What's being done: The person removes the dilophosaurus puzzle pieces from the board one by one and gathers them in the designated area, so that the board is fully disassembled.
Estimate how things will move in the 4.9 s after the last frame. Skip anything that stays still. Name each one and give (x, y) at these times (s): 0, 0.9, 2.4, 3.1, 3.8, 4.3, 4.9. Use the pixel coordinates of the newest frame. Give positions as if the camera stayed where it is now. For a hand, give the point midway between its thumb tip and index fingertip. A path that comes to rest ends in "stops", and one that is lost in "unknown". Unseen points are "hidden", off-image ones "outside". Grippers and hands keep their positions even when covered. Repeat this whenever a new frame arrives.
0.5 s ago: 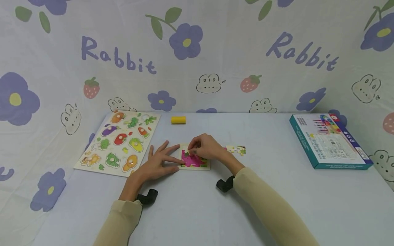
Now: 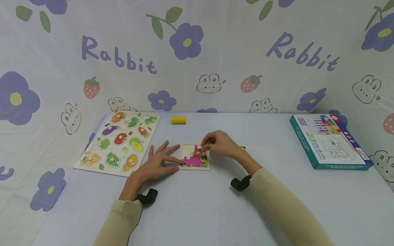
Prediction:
pink puzzle piece with dinosaur tail: (199, 150) (218, 157) stops
right hand: (206, 145) (223, 152) (223, 157) (216, 152) (200, 150) stops

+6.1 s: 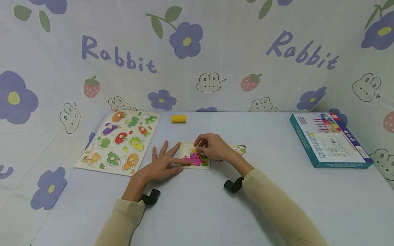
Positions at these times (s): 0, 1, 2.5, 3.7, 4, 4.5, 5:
pink and yellow puzzle piece: (195, 155) (219, 154) (230, 158) (230, 158) (230, 158) (229, 158) hidden
right hand: (199, 146) (223, 149) (233, 154) (234, 156) (234, 156) (231, 154) (214, 152)

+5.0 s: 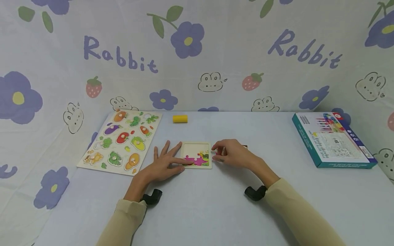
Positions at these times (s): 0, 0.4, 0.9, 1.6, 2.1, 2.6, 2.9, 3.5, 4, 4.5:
yellow and green puzzle piece: (204, 155) (204, 155) (204, 155) (204, 155) (204, 155) (204, 154) (204, 154) (204, 155) (204, 153) (219, 153)
right hand: (215, 152) (209, 153) (209, 153) (209, 149) (210, 149) (210, 149) (210, 149) (210, 149) (211, 147) (224, 147)

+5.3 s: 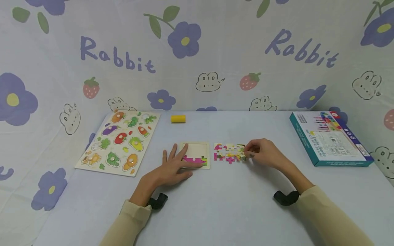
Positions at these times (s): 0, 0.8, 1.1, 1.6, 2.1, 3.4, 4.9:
left hand: (200, 166) (190, 156) stops
right hand: (244, 151) (244, 152) (243, 155) (243, 157) (244, 157) (195, 154) (191, 153)

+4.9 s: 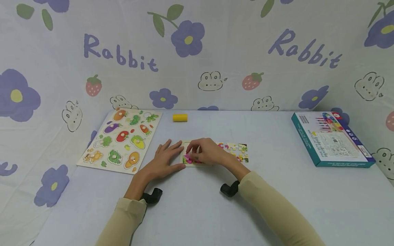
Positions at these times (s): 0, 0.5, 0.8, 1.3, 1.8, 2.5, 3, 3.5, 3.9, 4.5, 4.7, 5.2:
pink and green corner puzzle piece: (188, 159) (189, 158) (196, 157) (215, 163) (220, 166) stops
right hand: (193, 152) (193, 150) (200, 149) (218, 154) (222, 158) (222, 159) (225, 162) (224, 162) (216, 158) (203, 155) stops

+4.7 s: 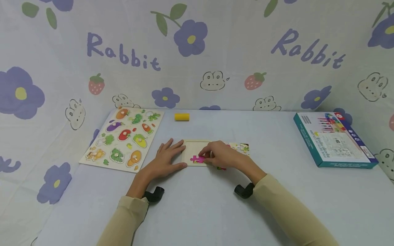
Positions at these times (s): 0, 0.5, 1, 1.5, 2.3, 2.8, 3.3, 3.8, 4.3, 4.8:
magenta puzzle piece with dinosaur legs: (198, 159) (198, 159) (198, 159) (199, 159) (213, 159) (232, 166) stops
right hand: (205, 156) (205, 156) (204, 155) (203, 154) (220, 153) (236, 160) (237, 160) (236, 160) (233, 160) (212, 154)

